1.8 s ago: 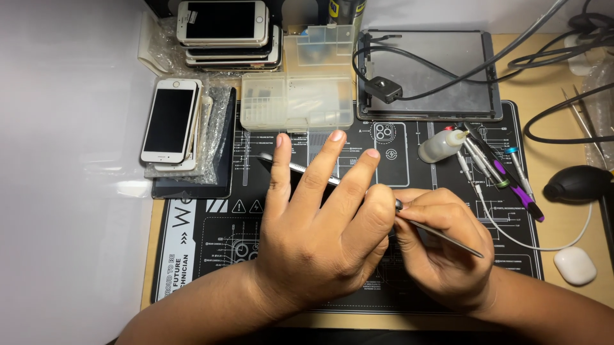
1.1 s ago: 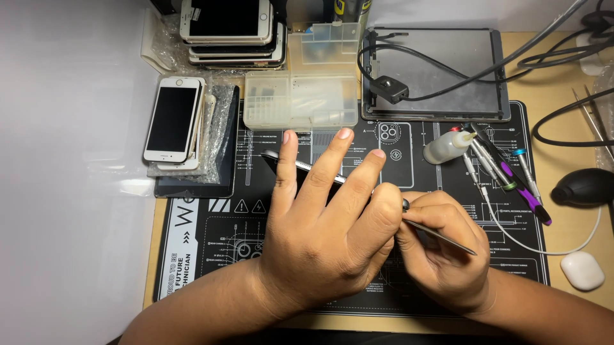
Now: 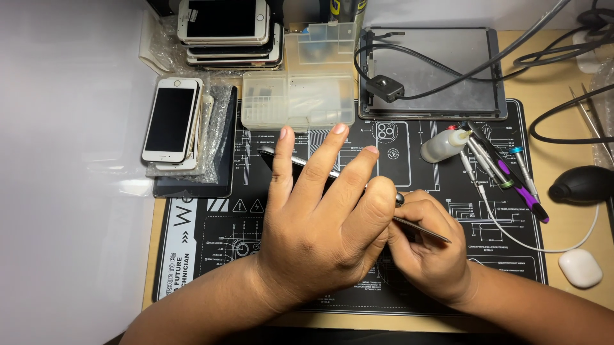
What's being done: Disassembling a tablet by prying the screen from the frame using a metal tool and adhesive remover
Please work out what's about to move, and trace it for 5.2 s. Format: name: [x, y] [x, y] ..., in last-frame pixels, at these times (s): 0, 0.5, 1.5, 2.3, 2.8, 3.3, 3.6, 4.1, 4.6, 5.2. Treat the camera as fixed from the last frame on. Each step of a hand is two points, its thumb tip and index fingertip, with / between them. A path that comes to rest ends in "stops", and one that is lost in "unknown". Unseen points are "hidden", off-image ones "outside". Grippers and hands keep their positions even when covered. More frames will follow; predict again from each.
silver tablet with black screen: [331, 176] [331, 178] [325, 166] stops
flat metal pry tool: [418, 228] [423, 229] [422, 202] [420, 201] [419, 201] [418, 201] [418, 201] [416, 202] [415, 200] [416, 191]
left hand: [385, 212]/[380, 189] [404, 206]/[378, 194] [403, 175]/[373, 169] [403, 172]/[373, 166] stops
right hand: [387, 217]/[393, 217] [397, 220]/[392, 207] [394, 191]/[396, 196] [391, 194]/[394, 197] [391, 193]/[397, 203] [391, 193]/[400, 206] [391, 193]/[401, 207] [388, 196]/[396, 208] [388, 196]/[397, 208] [389, 194]/[387, 196]

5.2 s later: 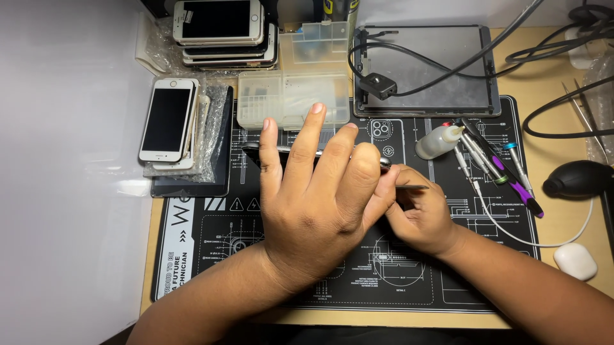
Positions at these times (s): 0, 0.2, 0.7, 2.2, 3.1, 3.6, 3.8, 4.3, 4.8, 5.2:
flat metal pry tool: [410, 187] [410, 189] [412, 200] [410, 201] [407, 203] [407, 204] [406, 204] [405, 203] [402, 202] [400, 203]
right hand: [383, 190]/[382, 192] [383, 192]/[383, 192] [383, 197]/[390, 198] [379, 196]/[389, 201] [377, 198]/[387, 205] [376, 199]/[387, 206] [376, 199]/[386, 205] [378, 202]/[387, 207] [376, 205]/[385, 205] [375, 207]/[383, 206]

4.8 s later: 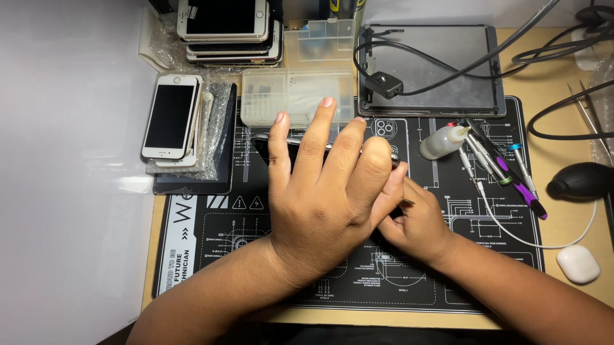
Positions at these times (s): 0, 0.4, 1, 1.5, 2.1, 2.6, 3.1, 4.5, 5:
flat metal pry tool: [406, 202] [403, 203] [401, 207] [401, 207] [400, 206] [414, 194] [416, 191] [414, 198] [422, 204]
right hand: [380, 205]/[389, 205] [378, 206]/[386, 206] [374, 204]/[382, 201] [371, 202]/[381, 200] [372, 201]/[377, 197] [379, 188]/[387, 198] [382, 187]/[384, 193] [405, 216]/[416, 164] [407, 189]/[409, 157]

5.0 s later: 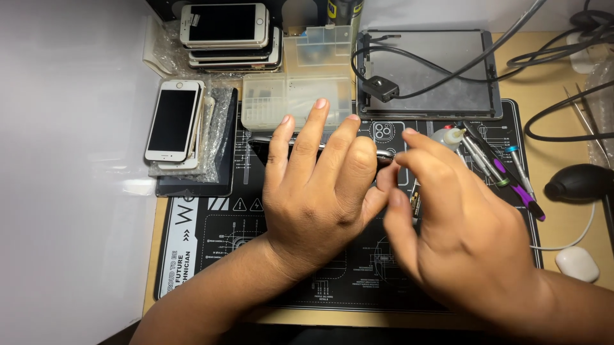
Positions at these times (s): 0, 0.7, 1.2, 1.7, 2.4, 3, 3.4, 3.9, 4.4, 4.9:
silver tablet with black screen: [320, 153] [318, 148] [320, 160] [340, 174] [375, 173] [378, 180] [381, 181] [382, 178] [433, 163] [393, 163]
flat metal pry tool: [414, 200] [414, 200] [414, 200] [414, 200] [414, 200] [402, 227] [393, 245] [382, 268] [426, 116] [431, 106]
left hand: [390, 160]/[362, 149] [355, 158]/[362, 139] [283, 147]/[288, 135] [307, 182]/[323, 160] [424, 290]/[390, 318] [427, 226]/[420, 216] [407, 222]/[403, 220] [369, 280]/[402, 232] [430, 146]/[402, 135] [426, 138]/[397, 138]
right hand: [402, 187]/[404, 157] [375, 169]/[382, 144] [375, 160]/[387, 144] [363, 159]/[398, 132] [419, 143]/[435, 136] [436, 140]/[435, 135] [448, 147]/[439, 138] [445, 146]/[440, 140] [445, 147]/[438, 140] [442, 143]/[436, 136]

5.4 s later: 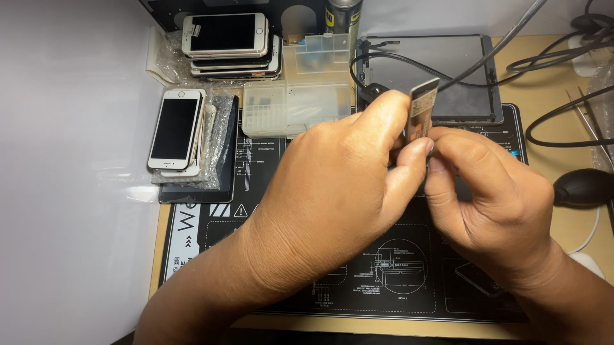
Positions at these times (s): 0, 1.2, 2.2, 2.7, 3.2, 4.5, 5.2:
flat metal pry tool: [420, 113] [464, 134] [447, 155] [429, 139] [431, 157] [427, 139] [449, 140]
left hand: [418, 149]/[390, 144] [412, 169]/[415, 168] [401, 187]/[406, 182] [413, 175]/[402, 168] [399, 186]/[397, 183] [420, 169]/[396, 167] [421, 165]/[409, 166]
right hand: [433, 155]/[427, 148] [427, 157]/[429, 153] [443, 167]/[432, 164] [445, 170]/[436, 164] [451, 165]/[435, 156] [455, 163]/[441, 151] [451, 167]/[442, 152]

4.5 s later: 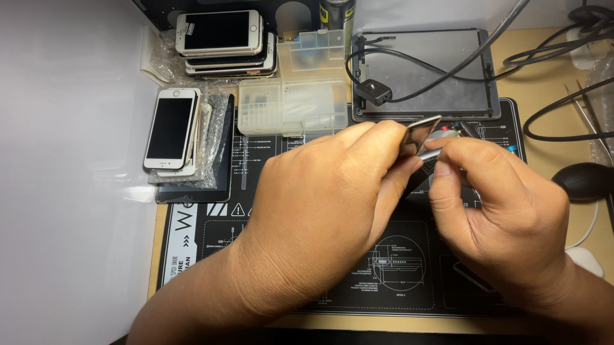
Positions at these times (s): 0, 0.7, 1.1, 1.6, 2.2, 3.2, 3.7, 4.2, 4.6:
flat metal pry tool: [418, 134] [440, 135] [464, 153] [473, 169] [466, 142] [452, 160] [436, 134] [444, 134] [446, 162]
left hand: [413, 164]/[389, 164] [414, 161]/[402, 161] [413, 169]/[417, 158] [419, 169]/[422, 166] [423, 168]/[439, 145] [404, 183]/[407, 178] [415, 160]/[397, 170] [412, 164]/[410, 161] [395, 184]/[405, 175]
right hand: [449, 158]/[435, 146] [445, 163]/[436, 147] [444, 163]/[431, 149] [439, 165]/[433, 153] [443, 161]/[439, 148] [446, 166]/[433, 153] [445, 166]/[436, 155] [434, 167]/[424, 160] [430, 170]/[426, 166]

